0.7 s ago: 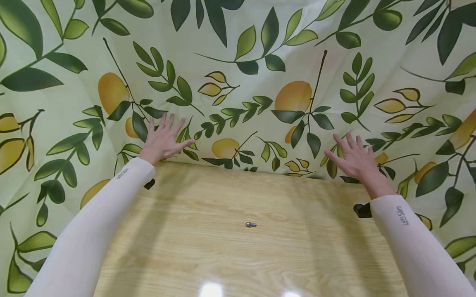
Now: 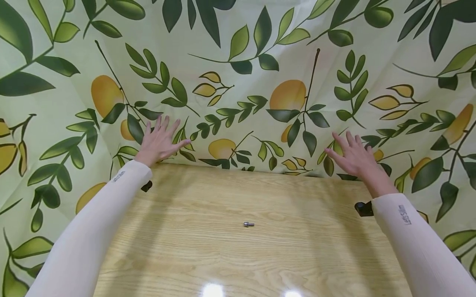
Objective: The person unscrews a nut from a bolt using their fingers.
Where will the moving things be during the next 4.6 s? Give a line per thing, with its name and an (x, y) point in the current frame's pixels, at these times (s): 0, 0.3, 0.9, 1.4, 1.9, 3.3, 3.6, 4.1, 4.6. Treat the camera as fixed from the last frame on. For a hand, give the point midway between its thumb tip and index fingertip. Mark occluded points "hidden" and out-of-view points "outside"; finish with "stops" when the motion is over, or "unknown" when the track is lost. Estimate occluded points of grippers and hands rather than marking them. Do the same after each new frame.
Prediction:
small silver bolt: (250, 224) (250, 224) (250, 224) (250, 224) (250, 224) (253, 208) (253, 204) (253, 203) (257, 201)
small silver nut: (247, 224) (247, 224) (247, 224) (247, 224) (247, 224) (251, 208) (253, 203) stops
left hand: (184, 128) (182, 131) (200, 162) (224, 196) (244, 222) (252, 213) (255, 206) stops
right hand: (334, 140) (336, 146) (322, 171) (298, 195) (283, 205) (260, 201) (255, 205) stops

